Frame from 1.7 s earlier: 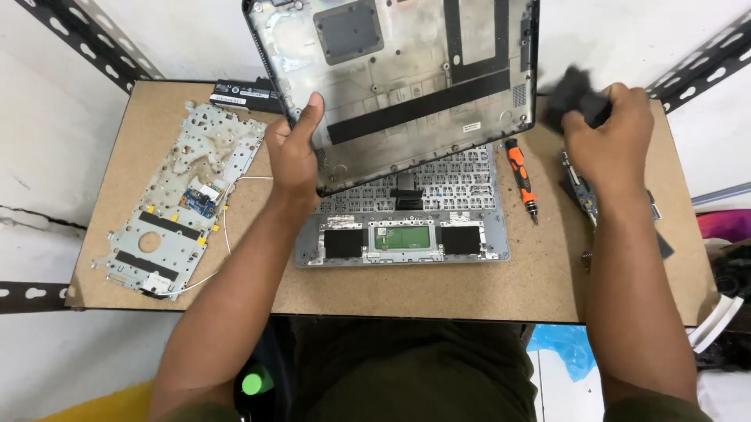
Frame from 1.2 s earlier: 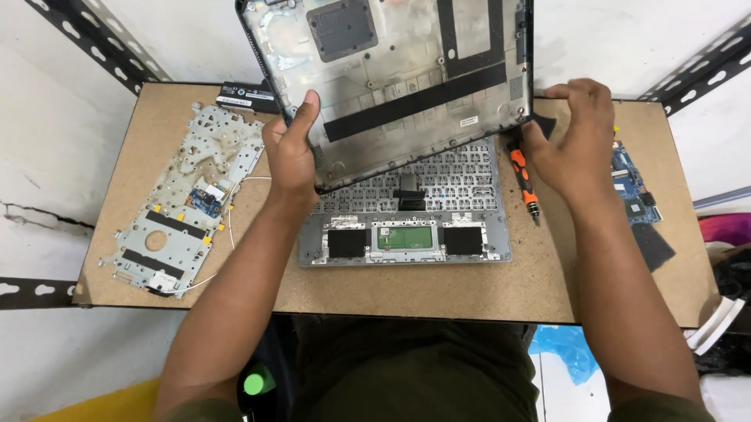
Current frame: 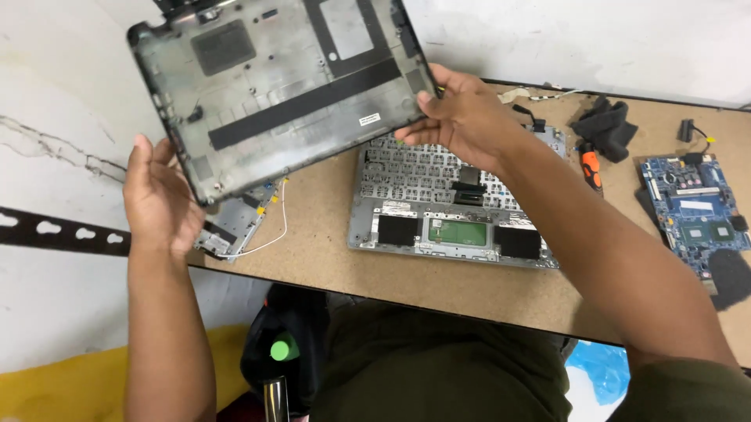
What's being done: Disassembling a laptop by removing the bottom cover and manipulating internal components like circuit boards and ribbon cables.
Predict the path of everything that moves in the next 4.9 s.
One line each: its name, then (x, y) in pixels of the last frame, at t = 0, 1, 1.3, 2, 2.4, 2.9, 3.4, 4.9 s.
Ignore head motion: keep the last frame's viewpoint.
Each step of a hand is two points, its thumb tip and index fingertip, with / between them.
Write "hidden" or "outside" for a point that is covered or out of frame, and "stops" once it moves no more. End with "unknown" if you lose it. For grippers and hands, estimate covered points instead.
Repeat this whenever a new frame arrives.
laptop bottom cover: (285, 84) (139, 135) (132, 143) (185, 148) (162, 144) (154, 152) (216, 164) (194, 145)
perforated metal plate: (238, 220) (238, 220) (238, 220) hidden hidden hidden hidden (325, 165)
left hand: (143, 139)/(189, 127) (133, 202)/(137, 218) (140, 220)/(146, 252) (151, 228)/(133, 221) (137, 232)/(111, 209) (132, 244)/(107, 219) (179, 254)/(160, 234) (147, 223)/(138, 223)
right hand: (414, 103)/(399, 75) (261, 183)/(270, 159) (271, 182)/(280, 164) (323, 134)/(321, 126) (319, 119)/(320, 110) (315, 130)/(325, 113) (323, 118)/(322, 118) (425, 114)/(408, 108)

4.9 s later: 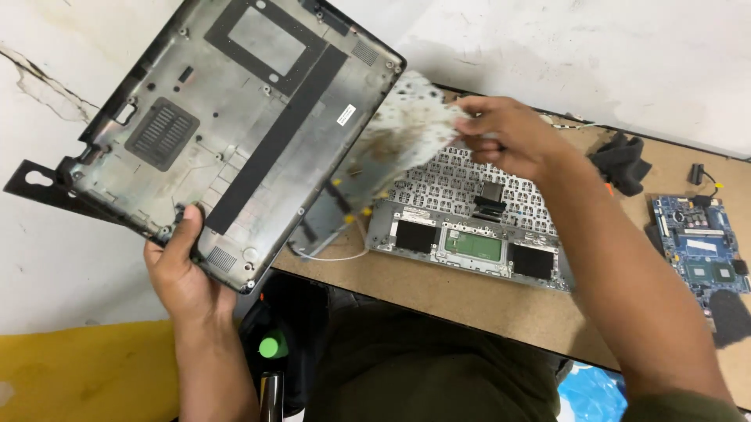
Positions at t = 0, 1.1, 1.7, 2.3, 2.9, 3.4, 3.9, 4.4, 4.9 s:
laptop bottom cover: (235, 127) (271, 181) (269, 169) (283, 168) stops
perforated metal plate: (381, 158) (439, 142) (386, 143) (336, 157) (332, 148) (337, 145) (330, 152) (307, 152) (306, 156)
small blue circuit board: hidden (580, 151) (521, 146) (453, 141) hidden hidden (417, 125) (393, 122) (355, 126)
small white-labelled wireless card: hidden (577, 138) (518, 133) hidden hidden hidden hidden (389, 134) (349, 151)
left hand: (191, 195)/(182, 194) (267, 234)/(247, 217) (257, 251)/(251, 258) (253, 237)/(242, 274) (347, 210)/(298, 150) (335, 226)/(294, 128) (338, 213)/(279, 121) (325, 205)/(267, 135) (328, 208)/(278, 141)
right hand: (460, 126)/(442, 118) (555, 119)/(550, 105) (488, 115)/(487, 101) (423, 118)/(412, 105) (400, 118)/(393, 108) (404, 116)/(395, 107) (406, 107)/(400, 93) (393, 136)/(383, 108) (351, 140)/(346, 116)

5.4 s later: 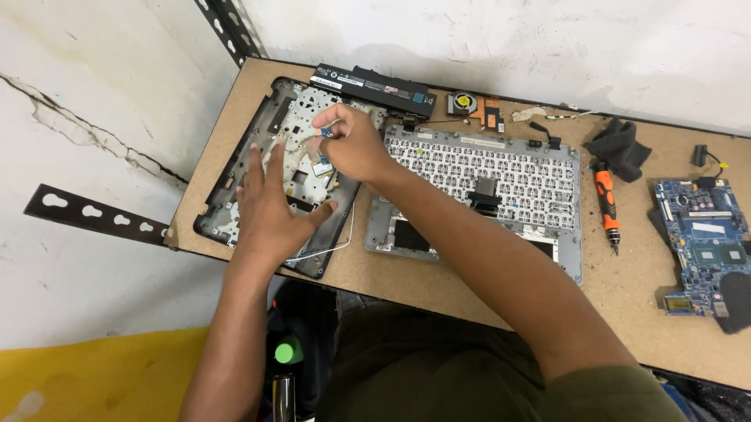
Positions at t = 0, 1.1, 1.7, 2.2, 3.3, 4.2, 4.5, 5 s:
black cloth: (618, 149) (618, 149) (643, 129) (669, 126) (712, 137) (630, 158) (606, 156) (574, 169)
small blue circuit board: (327, 134) (508, 130) (515, 148) (516, 144) (512, 142) (515, 148) (525, 158) (530, 166)
left hand: (334, 210)/(281, 145) (502, 136)/(515, 123) (514, 155)/(525, 137) (515, 151)/(529, 131) (512, 149)/(524, 131) (512, 154)/(525, 137) (520, 167)/(533, 149) (529, 173)/(543, 159)
right hand: (316, 142)/(314, 122) (639, 133)/(647, 116) (643, 132)/(669, 104) (713, 117)/(723, 136) (697, 149)/(720, 119) (611, 152)/(628, 128) (591, 154)/(617, 141) (558, 163)/(575, 147)

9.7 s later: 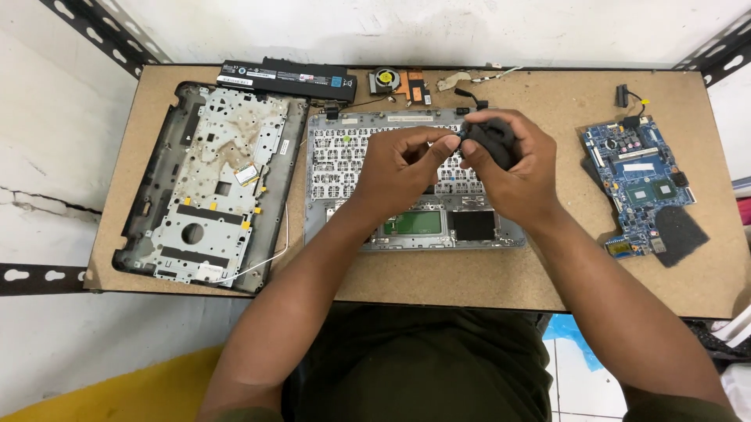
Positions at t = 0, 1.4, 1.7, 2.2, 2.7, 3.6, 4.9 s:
black cloth: (492, 140) (497, 133) (504, 130) (497, 137) (489, 143) (503, 132) (489, 137)
small blue circuit board: (458, 138) (454, 130) (457, 128) (457, 138) (452, 138) (447, 131) (436, 126)
left hand: (452, 141)/(461, 137) (443, 137)/(445, 116) (439, 135)/(443, 116) (445, 140)/(451, 122) (443, 140)/(449, 120) (443, 139)/(442, 120) (434, 129)/(437, 132)
right hand: (469, 139)/(472, 116) (477, 139)/(483, 120) (487, 129)/(492, 115) (475, 135)/(478, 124) (467, 138)/(473, 129) (493, 123)/(494, 113) (464, 137)/(484, 112)

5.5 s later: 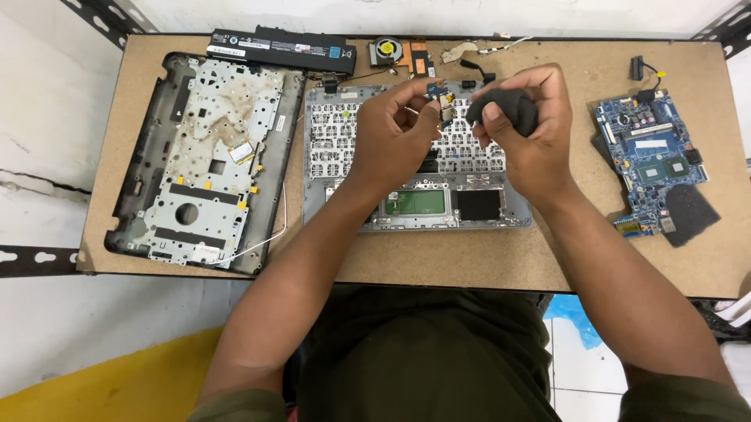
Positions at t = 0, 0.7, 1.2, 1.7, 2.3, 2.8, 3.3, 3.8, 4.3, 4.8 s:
black cloth: (506, 110) (494, 121) (491, 116) (486, 119) (495, 115) (490, 119) (496, 114) (494, 115) (495, 113) (486, 116)
small blue circuit board: (442, 101) (451, 104) (455, 106) (457, 107) (448, 102) (451, 105) (451, 104) (455, 104) (452, 102) (448, 98)
left hand: (439, 103)/(447, 91) (448, 113)/(449, 91) (453, 117)/(464, 103) (452, 118)/(461, 101) (445, 109)/(446, 94) (444, 109)/(446, 95) (446, 110)/(447, 96) (449, 110)/(449, 99) (447, 106)/(447, 96) (446, 104)/(441, 106)
right hand: (488, 104)/(509, 91) (469, 123)/(496, 103) (466, 117)/(491, 101) (460, 122)/(479, 106) (469, 119)/(489, 101) (462, 123)/(483, 108) (471, 114)/(488, 102) (466, 119)/(485, 104) (469, 116)/(488, 100) (460, 123)/(474, 102)

